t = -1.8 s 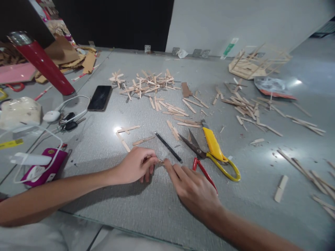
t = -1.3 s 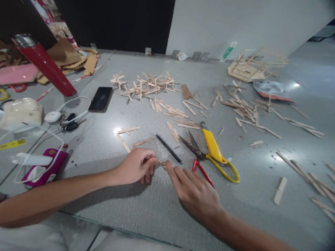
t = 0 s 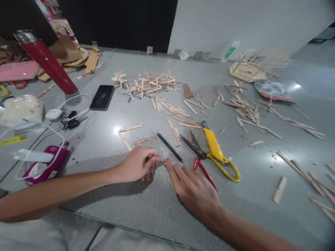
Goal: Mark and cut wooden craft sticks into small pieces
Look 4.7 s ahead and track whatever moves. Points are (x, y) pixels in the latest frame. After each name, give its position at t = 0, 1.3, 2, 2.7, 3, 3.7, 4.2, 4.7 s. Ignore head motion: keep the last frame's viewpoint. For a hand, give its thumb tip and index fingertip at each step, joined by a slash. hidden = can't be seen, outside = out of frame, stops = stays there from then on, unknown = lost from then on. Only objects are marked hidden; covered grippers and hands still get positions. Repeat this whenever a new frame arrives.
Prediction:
slim gold utility knife: (163, 161) (165, 162) (164, 162) (165, 163) (165, 162) (165, 162) (164, 162) (194, 163)
left hand: (162, 158)/(153, 169) (159, 157)/(153, 168) (158, 157)/(153, 169) (159, 156)/(153, 168) (161, 157)/(153, 168) (162, 157)/(153, 168) (161, 158)/(153, 170) (160, 166)/(169, 165)
right hand: (178, 170)/(167, 160) (179, 171)/(168, 161) (180, 170)/(167, 161) (182, 170)/(168, 160) (180, 170)/(167, 160) (180, 171)/(168, 161) (178, 169)/(166, 161) (184, 166)/(185, 161)

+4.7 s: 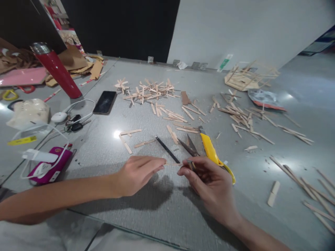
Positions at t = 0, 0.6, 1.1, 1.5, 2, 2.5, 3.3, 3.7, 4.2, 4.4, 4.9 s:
wooden craft stick: (165, 162) (189, 170) (186, 169) (182, 170) (181, 171) (184, 170) (183, 177) (183, 170) (183, 158) (182, 158) (179, 156)
slim gold utility knife: (191, 165) (206, 169) (204, 169) (216, 177) (213, 180) (216, 180) (219, 185) (211, 179) (215, 189) (208, 191) (192, 177)
left hand: (159, 167)/(167, 167) (174, 173)/(185, 174) (173, 170)/(174, 178) (173, 155)/(165, 165) (179, 175)/(176, 171) (174, 170)/(175, 176) (184, 188)/(182, 183) (184, 179)/(178, 183) (176, 165)/(176, 170) (175, 164)/(176, 171) (167, 162)/(169, 174)
right hand: (182, 168)/(183, 163) (193, 169)/(195, 171) (192, 169)/(193, 171) (197, 171)/(200, 174) (196, 175)/(198, 174) (197, 177)/(197, 168) (200, 177)/(197, 176) (198, 178)/(194, 159) (219, 173)/(214, 174) (209, 172)/(204, 178) (190, 172)/(185, 154)

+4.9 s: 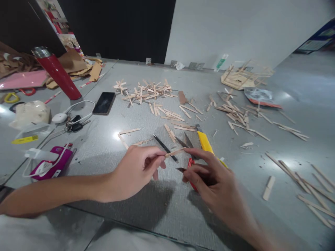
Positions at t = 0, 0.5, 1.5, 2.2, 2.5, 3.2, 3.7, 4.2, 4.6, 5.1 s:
wooden craft stick: (175, 152) (173, 166) (174, 168) (174, 165) (174, 165) (174, 166) (174, 163) (177, 168) (174, 169) (155, 146)
slim gold utility knife: (187, 172) (198, 177) (197, 174) (196, 174) (197, 174) (197, 174) (197, 171) (199, 170) (196, 171) (182, 180)
left hand: (164, 158)/(165, 169) (166, 165)/(165, 179) (167, 167)/(167, 181) (174, 165)/(168, 177) (168, 165)/(168, 178) (166, 165)/(167, 176) (176, 162)/(173, 174) (181, 167)/(175, 175) (174, 172)/(169, 182) (158, 152)/(158, 154)
right hand: (186, 167)/(181, 150) (181, 168)/(174, 167) (178, 169)/(174, 171) (178, 166)/(174, 167) (180, 167)/(175, 168) (180, 168)/(173, 167) (179, 165)/(175, 158) (183, 167)/(181, 164) (178, 166)/(175, 164) (186, 159)/(176, 158)

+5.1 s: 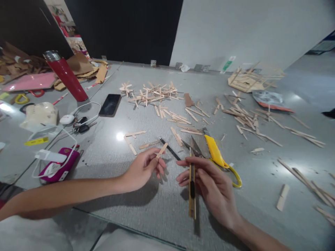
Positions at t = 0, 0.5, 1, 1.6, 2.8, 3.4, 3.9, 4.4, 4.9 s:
wooden craft stick: (162, 150) (154, 143) (159, 146) (159, 148) (159, 144) (157, 143) (156, 143) (159, 145) (160, 148)
slim gold utility knife: (192, 187) (188, 166) (191, 169) (190, 171) (182, 154) (186, 165) (185, 160) (178, 169) (178, 170)
left hand: (166, 156)/(165, 159) (160, 148)/(157, 154) (160, 153)/(159, 166) (159, 156)/(158, 169) (161, 149)/(161, 164) (160, 149)/(159, 164) (160, 148)/(159, 163) (161, 153)/(168, 160) (164, 157)/(170, 153)
right hand: (196, 166)/(185, 163) (164, 149)/(166, 160) (163, 154)/(167, 159) (164, 153)/(166, 162) (163, 143)/(169, 154) (163, 147)/(166, 157) (163, 145)/(167, 158) (161, 154)/(161, 150) (162, 155)/(163, 150)

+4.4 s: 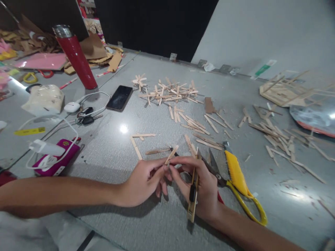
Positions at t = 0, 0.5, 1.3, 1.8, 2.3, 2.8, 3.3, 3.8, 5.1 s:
wooden craft stick: (172, 155) (172, 159) (173, 157) (174, 159) (178, 161) (173, 160) (171, 154) (169, 155) (171, 152)
slim gold utility knife: (193, 192) (192, 194) (188, 197) (190, 194) (195, 196) (193, 189) (215, 200) (210, 207) (197, 202)
left hand: (174, 166)/(179, 174) (176, 172)/(182, 166) (175, 168)/(171, 182) (173, 170)/(178, 180) (168, 166)/(173, 171) (167, 163)/(167, 168) (166, 160)/(167, 164) (169, 167)/(166, 165) (163, 160)/(165, 172)
right hand: (172, 166)/(174, 162) (173, 167)/(176, 163) (171, 173)/(171, 167) (172, 170)/(177, 164) (179, 171)/(182, 163) (180, 162)/(180, 155) (204, 176)/(194, 152) (176, 174)/(176, 171) (170, 177)/(166, 173)

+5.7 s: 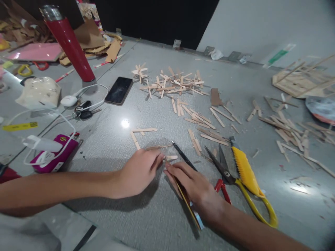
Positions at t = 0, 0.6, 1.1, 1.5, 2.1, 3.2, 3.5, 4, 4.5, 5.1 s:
wooden craft stick: (171, 158) (169, 161) (168, 150) (169, 148) (172, 145) (178, 154) (176, 156) (174, 158) stops
slim gold utility knife: (187, 202) (184, 200) (197, 194) (200, 187) (206, 183) (228, 171) (226, 170) (211, 161) (208, 165) (211, 173)
left hand: (162, 155)/(160, 168) (166, 152)/(165, 160) (161, 157)/(176, 139) (171, 163)/(175, 139) (169, 153)/(166, 153) (166, 155)/(167, 169) stops
right hand: (170, 177)/(160, 169) (170, 176)/(162, 172) (176, 165)/(172, 171) (173, 161)/(172, 166) (175, 158)/(174, 157) (187, 159)/(179, 160) (186, 158)/(179, 160) (182, 154)/(176, 159) (180, 157)/(173, 162) (178, 160)/(172, 163)

